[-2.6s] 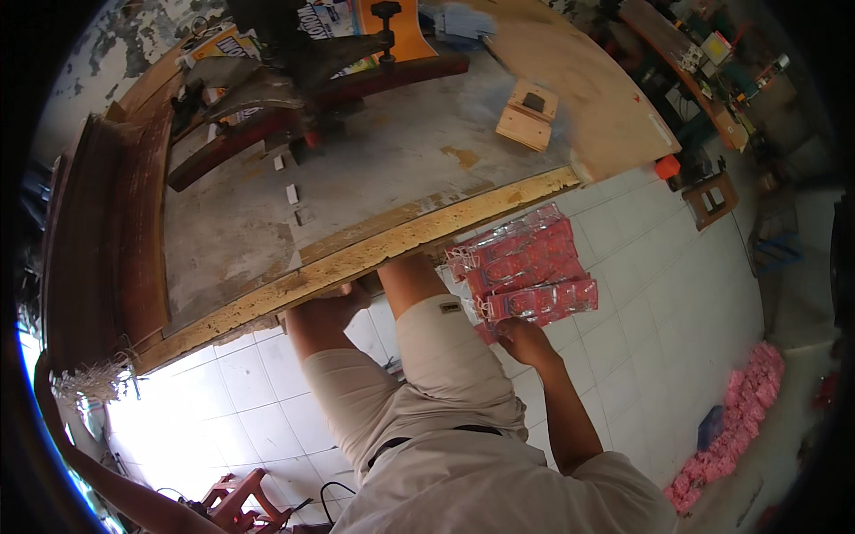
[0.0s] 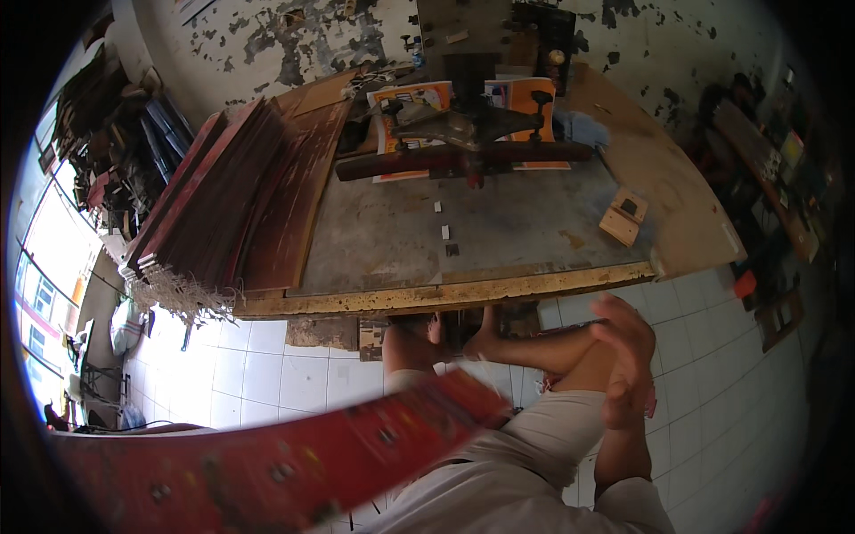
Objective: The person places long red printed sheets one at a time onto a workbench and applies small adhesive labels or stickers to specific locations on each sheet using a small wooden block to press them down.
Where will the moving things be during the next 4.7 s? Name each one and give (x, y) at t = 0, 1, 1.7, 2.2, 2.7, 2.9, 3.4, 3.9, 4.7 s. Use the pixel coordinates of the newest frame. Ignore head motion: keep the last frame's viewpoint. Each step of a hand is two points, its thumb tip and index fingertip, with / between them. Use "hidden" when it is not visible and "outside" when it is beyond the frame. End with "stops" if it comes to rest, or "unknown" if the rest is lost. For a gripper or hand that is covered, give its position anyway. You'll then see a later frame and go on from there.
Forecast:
long red printed sheet: hidden (508, 310) (496, 313) (491, 317) (492, 317) (491, 317) (489, 315) (492, 317) (492, 326)
small wooden block: (623, 216) (623, 216) (623, 216) (623, 216) (623, 216) (623, 216) (623, 216) (623, 216) (514, 268)
right hand: (601, 401)/(575, 332) (556, 371)/(564, 326) (535, 372)/(543, 329) (507, 282)/(508, 247) stops

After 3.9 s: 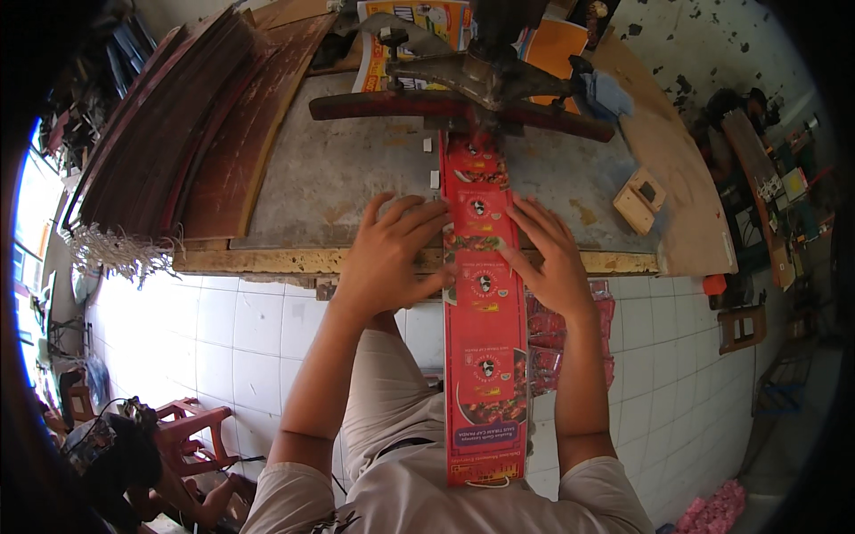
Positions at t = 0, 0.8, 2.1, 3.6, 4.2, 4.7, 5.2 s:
long red printed sheet: (484, 302) (488, 324) stops
small wooden block: (639, 202) (518, 243) (488, 264) stops
left hand: (437, 263)/(440, 217) (292, 235)/(291, 228) (438, 259)/(462, 232) (449, 263)/(464, 246) stops
right hand: (506, 250)/(512, 210) (523, 297)/(525, 266) (524, 247)/(503, 236) (483, 257)/(483, 212) (501, 255)/(502, 215) (508, 271)/(510, 242) (510, 272)/(514, 244)

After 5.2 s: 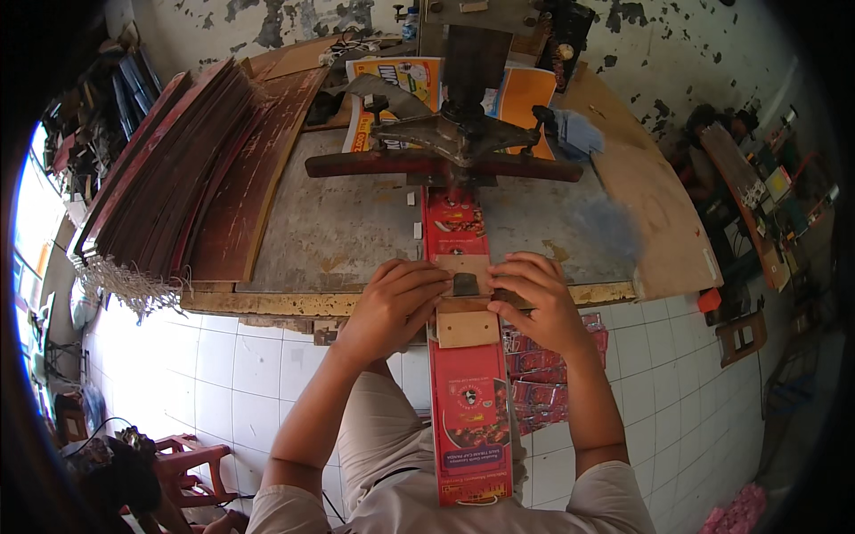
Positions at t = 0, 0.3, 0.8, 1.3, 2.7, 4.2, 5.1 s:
long red printed sheet: (468, 355) (468, 355) (467, 349) (468, 342) stops
small wooden block: (466, 302) (464, 301) (476, 289) (465, 269) (455, 216) (602, 249) (602, 249)
left hand: (436, 301)/(448, 284) (425, 307)/(435, 285) (423, 319)/(422, 291) (432, 319)/(432, 284) (433, 323)/(433, 286) outside (437, 355)/(436, 328)
right hand: (490, 309)/(493, 284) (487, 330)/(490, 299) (489, 343)/(489, 315) (481, 314)/(480, 285) (465, 240)/(468, 216) (517, 326)/(525, 304) (501, 375)/(510, 338)

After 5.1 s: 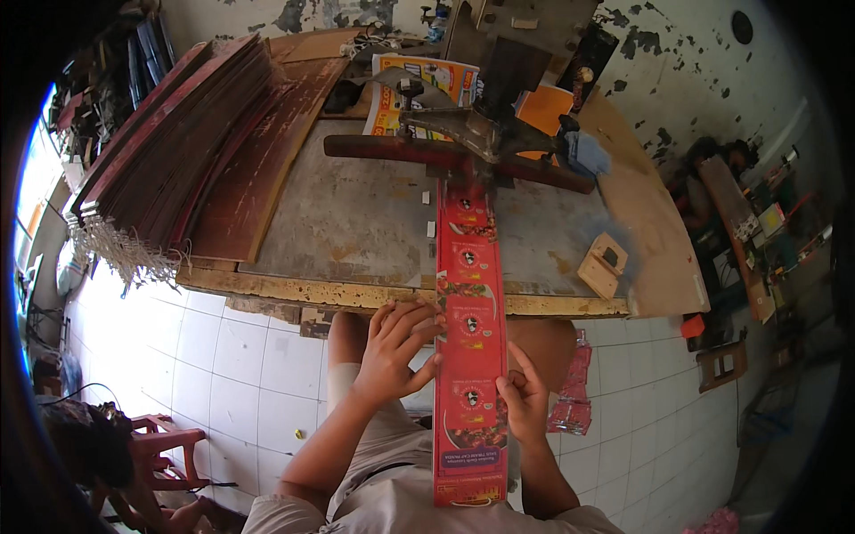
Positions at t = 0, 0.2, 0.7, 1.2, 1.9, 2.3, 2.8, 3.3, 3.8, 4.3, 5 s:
long red printed sheet: (472, 339) (473, 329) (467, 292) (467, 297) (469, 296) (469, 296) (465, 296) stops
small wooden block: (603, 266) (603, 266) (603, 266) (603, 266) (603, 266) (603, 266) (603, 262) (557, 265) stops
left hand: (439, 354)/(440, 327) (443, 345)/(443, 314) (443, 322)/(442, 282) (442, 331)/(440, 288) stops
right hand: (498, 378)/(508, 343) (500, 364)/(510, 333) (493, 297)/(501, 274) (492, 301)/(494, 273) (493, 298)/(495, 271) (493, 299)/(495, 271) (568, 283)/(578, 261) (549, 300)/(558, 274) (591, 247)/(593, 237) (606, 274)/(605, 252) (618, 274)/(625, 253)

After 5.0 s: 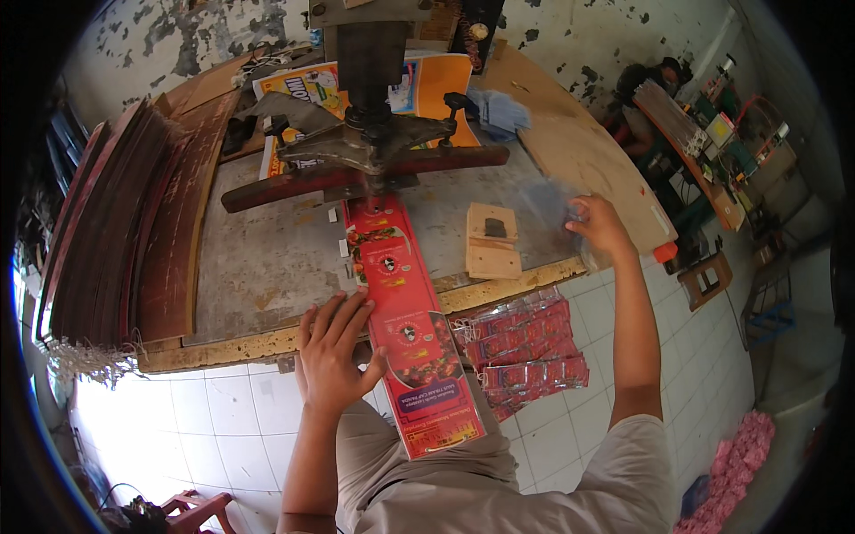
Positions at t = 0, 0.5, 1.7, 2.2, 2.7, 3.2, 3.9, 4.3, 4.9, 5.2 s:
small wooden block: (492, 240) (492, 240) (492, 240) (488, 242) (393, 267) (378, 225) (378, 226) (382, 227) (539, 224) (540, 224)
clear plastic piece: (550, 204) (542, 187) hidden hidden hidden hidden hidden hidden hidden hidden
left hand: (383, 346)/(367, 305) (378, 347)/(366, 304) (380, 345)/(367, 303) (382, 345)/(368, 302) (383, 342)/(369, 301) (388, 344)/(372, 301) (390, 347)/(372, 305) (389, 346)/(373, 303) (373, 356)/(358, 320) (370, 357)/(355, 325)
right hand: (567, 228)/(569, 205) (582, 177)/(582, 167) (524, 211)/(531, 193) (493, 289)/(492, 262) (414, 311)/(402, 282) (385, 252)/(381, 226) (388, 255)/(385, 228) (392, 256)/(395, 226) (539, 261)/(549, 243) (507, 285)/(513, 265)

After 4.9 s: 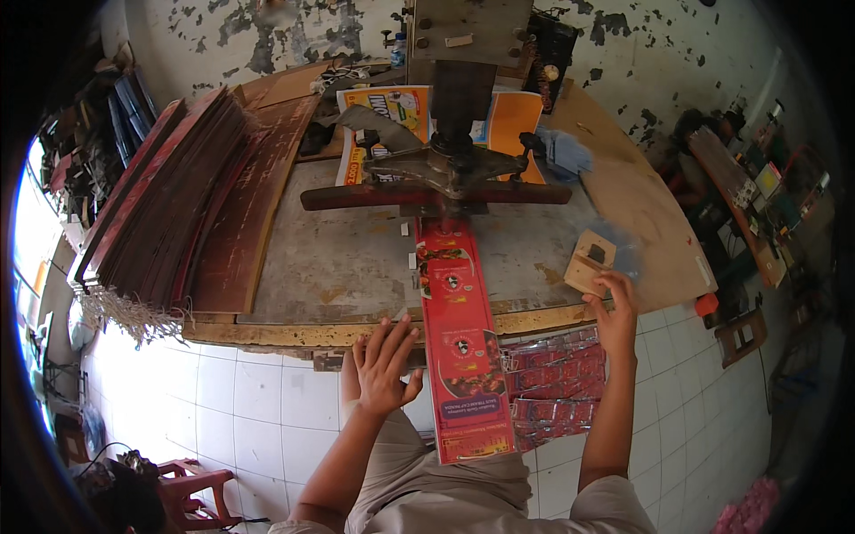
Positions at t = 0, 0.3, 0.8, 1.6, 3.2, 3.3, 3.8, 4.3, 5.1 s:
long red printed sheet: (458, 320) (458, 320) (458, 320) (459, 320) (453, 292) stops
left hand: (420, 364)/(412, 330) (417, 366)/(408, 333) (416, 364)/(410, 334) (422, 364)/(413, 331) (431, 327)/(426, 282) (431, 326)/(426, 282) (431, 325)/(427, 281) (431, 325)/(428, 280) (422, 333)/(425, 296)
right hand: (586, 298)/(597, 282) (554, 317)/(562, 299) (527, 337)/(534, 313) (502, 386)/(507, 348) (488, 323)/(492, 306) (487, 323)/(491, 306) (487, 321)/(492, 304) (489, 321)/(492, 305) (585, 286)/(591, 264)

